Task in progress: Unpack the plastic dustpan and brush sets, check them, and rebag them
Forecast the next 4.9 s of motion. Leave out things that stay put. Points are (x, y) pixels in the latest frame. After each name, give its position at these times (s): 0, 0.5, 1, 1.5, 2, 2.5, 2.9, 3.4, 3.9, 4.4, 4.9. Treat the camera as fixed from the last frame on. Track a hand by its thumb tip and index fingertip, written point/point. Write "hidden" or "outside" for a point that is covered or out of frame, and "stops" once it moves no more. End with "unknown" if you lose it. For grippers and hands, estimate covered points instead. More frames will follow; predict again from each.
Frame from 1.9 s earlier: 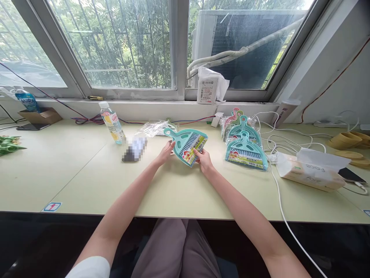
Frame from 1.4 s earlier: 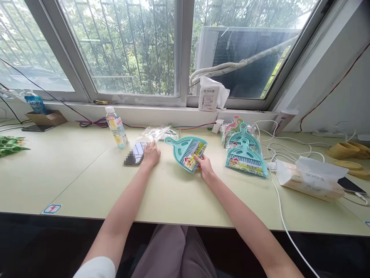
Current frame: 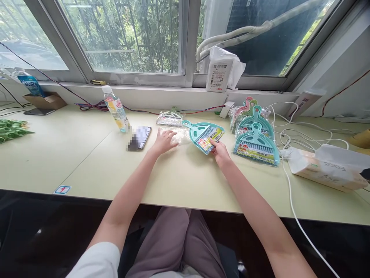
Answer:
teal dustpan and brush set with label: (205, 136) (191, 143) (193, 140) (199, 137) (192, 137) (199, 135) (202, 135) (201, 135) (196, 136) (192, 136) (198, 130)
clear plastic bag: (173, 137) (163, 131) (165, 129) (174, 120) (175, 114) (161, 119) (161, 124) (164, 124) (169, 121) (178, 117) (188, 114)
left hand: (176, 141)/(176, 135) (161, 133)/(162, 135) (172, 134)/(173, 137) (181, 136)/(184, 135) (180, 133)/(184, 129) (166, 127)/(168, 128) (167, 130)/(168, 132) (170, 131)/(172, 132) (181, 133)/(182, 132) (186, 138)/(191, 129) (176, 126)/(179, 123)
right hand: (210, 140)/(210, 139) (199, 144)/(199, 143) (199, 142)/(201, 140) (203, 140)/(205, 140) (197, 141)/(198, 139) (204, 139)/(206, 138) (206, 138)/(207, 138) (204, 138)/(207, 138) (201, 139)/(201, 138) (197, 140)/(198, 138) (204, 138)/(204, 136)

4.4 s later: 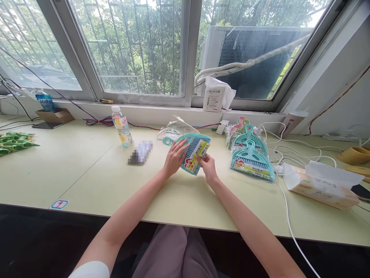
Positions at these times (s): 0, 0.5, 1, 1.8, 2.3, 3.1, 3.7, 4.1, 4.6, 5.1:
teal dustpan and brush set with label: (191, 151) (196, 146) (200, 145) (200, 143) (204, 141) (188, 145) (184, 147) (186, 150) (193, 150) (195, 152)
clear plastic bag: (179, 134) (188, 131) (198, 140) (200, 141) (204, 141) (188, 147) (185, 148) (186, 151) (193, 151) (195, 152)
left hand: (186, 153)/(190, 145) (177, 141)/(180, 138) (194, 154)/(196, 150) (196, 158)/(194, 151) (201, 163)/(203, 156) (182, 154)/(181, 149) (175, 153)/(176, 149) (176, 153)/(179, 151) (186, 160)/(187, 154) (185, 152)/(191, 153)
right hand: (196, 155)/(196, 153) (202, 153)/(203, 151) (203, 153)/(204, 152) (204, 152)/(205, 149) (206, 151)/(209, 147) (204, 157)/(199, 155) (211, 158)/(202, 151) (204, 153)/(203, 154) (210, 149)/(211, 151) (208, 154)/(212, 151)

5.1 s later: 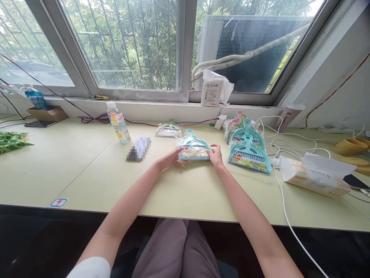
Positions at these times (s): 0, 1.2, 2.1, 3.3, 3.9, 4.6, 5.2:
teal dustpan and brush set with label: (194, 148) (180, 134) (168, 128) stops
clear plastic bag: (194, 148) (180, 134) (168, 128) stops
teal dustpan: (249, 155) (249, 155) (249, 155) (249, 155) (242, 155) (216, 152) (195, 152)
small teal hand brush: (249, 154) (249, 154) (249, 154) (249, 154) (242, 155) (216, 152) (195, 153)
colorful paper label card: (249, 162) (249, 162) (249, 162) (249, 162) (238, 162) (207, 158) (195, 165)
clear plastic bag: (249, 157) (249, 157) (249, 157) (249, 157) (242, 157) (215, 153) (195, 156)
left hand: (184, 147)/(190, 148) (167, 144)/(167, 137) (174, 148)/(179, 149) (169, 146)/(174, 147) (172, 147)/(177, 149) (183, 154)/(185, 156) (190, 151)/(192, 151)
right hand: (206, 150)/(211, 146) (188, 144)/(192, 137) (177, 133)/(182, 131) (256, 157)/(257, 151) (254, 155)/(264, 151) (229, 152)/(240, 147) (207, 155)/(205, 151)

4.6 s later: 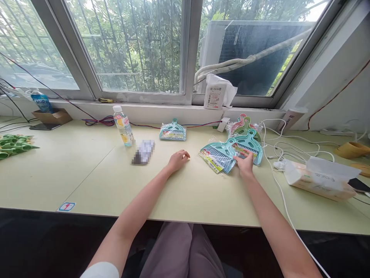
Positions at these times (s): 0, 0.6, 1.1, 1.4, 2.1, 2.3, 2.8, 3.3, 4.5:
teal dustpan: (220, 155) (201, 155) (194, 145) (196, 145) (196, 151) (200, 149) (196, 152) (184, 151) (181, 157)
small teal hand brush: (220, 155) (201, 156) (194, 145) (196, 145) (196, 151) (200, 149) (196, 152) (185, 152) (214, 154)
colorful paper label card: (212, 161) (202, 169) (198, 153) (199, 155) (200, 158) (206, 155) (201, 159) (215, 145) hidden
clear plastic bag: (219, 156) (201, 160) (194, 149) (195, 149) (190, 142) (168, 131) (147, 136) stops
left hand: (187, 157)/(189, 159) (196, 154)/(197, 154) (186, 147)/(186, 147) (188, 148)/(188, 146) (179, 142)/(183, 147) (157, 135)/(164, 137) (187, 148)/(188, 150) (176, 142)/(177, 148) (171, 149)/(170, 151)
right hand: (233, 155)/(244, 150) (212, 159)/(210, 154) (211, 154)/(210, 156) (206, 155)/(205, 156) (204, 151)/(207, 150) (209, 149)/(211, 148) (204, 153)/(205, 152) (212, 136)/(216, 135) (216, 144)/(211, 152)

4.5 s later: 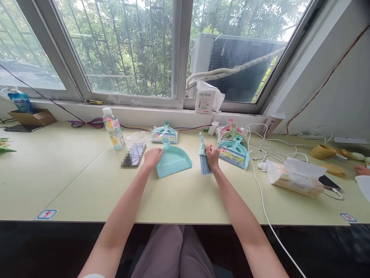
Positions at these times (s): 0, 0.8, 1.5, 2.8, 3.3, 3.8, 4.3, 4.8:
teal dustpan: (173, 160) (170, 160) (193, 169) (190, 162) (174, 150) (176, 151) (181, 149) (182, 150)
small teal hand brush: (204, 156) (198, 170) (190, 172) (187, 166) (174, 152) (177, 152) (181, 149) (182, 150)
colorful paper label card: hidden (205, 149) (205, 149) (205, 149) (204, 150) (198, 147) (189, 148) (189, 152)
left hand: (163, 151)/(162, 154) (159, 150)/(158, 152) (179, 161)/(177, 165) (179, 154)/(179, 146) (170, 151)/(169, 148) (176, 154)/(172, 148) (182, 157)/(176, 149) (182, 158)/(178, 149)
right hand: (206, 146)/(202, 154) (195, 160)/(199, 159) (188, 161)/(191, 160) (186, 156)/(189, 156) (201, 152)/(200, 149) (200, 149)/(198, 147) (180, 156)/(182, 150) (190, 153)/(191, 148)

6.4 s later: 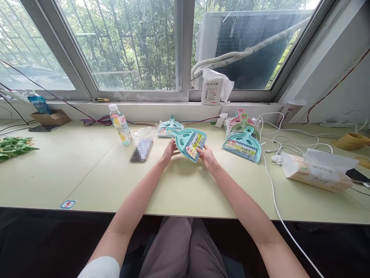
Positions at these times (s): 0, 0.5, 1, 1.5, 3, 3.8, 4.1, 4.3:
teal dustpan: (189, 144) (192, 143) (201, 138) (199, 141) (190, 145) (189, 146) (196, 142) (190, 143)
small teal hand brush: (189, 144) (192, 143) (201, 138) (199, 141) (190, 145) (189, 146) (196, 142) (190, 143)
colorful paper label card: (195, 145) (197, 147) (206, 142) (203, 144) (195, 147) (195, 148) (200, 145) (194, 146)
clear plastic bag: (145, 134) (146, 134) (169, 137) (168, 149) (163, 137) (161, 128) (162, 128) (170, 127)
left hand: (177, 141)/(180, 140) (160, 144)/(160, 141) (172, 146)/(175, 150) (177, 153)/(179, 147) (168, 151)/(174, 137) (164, 148)/(165, 130) (168, 149)/(170, 132) (171, 149)/(174, 132)
right hand: (196, 149)/(197, 145) (198, 148)/(200, 145) (204, 146)/(207, 143) (203, 147)/(205, 144) (196, 150)/(199, 145) (195, 150)/(196, 146) (200, 148)/(201, 144) (195, 148)/(196, 145)

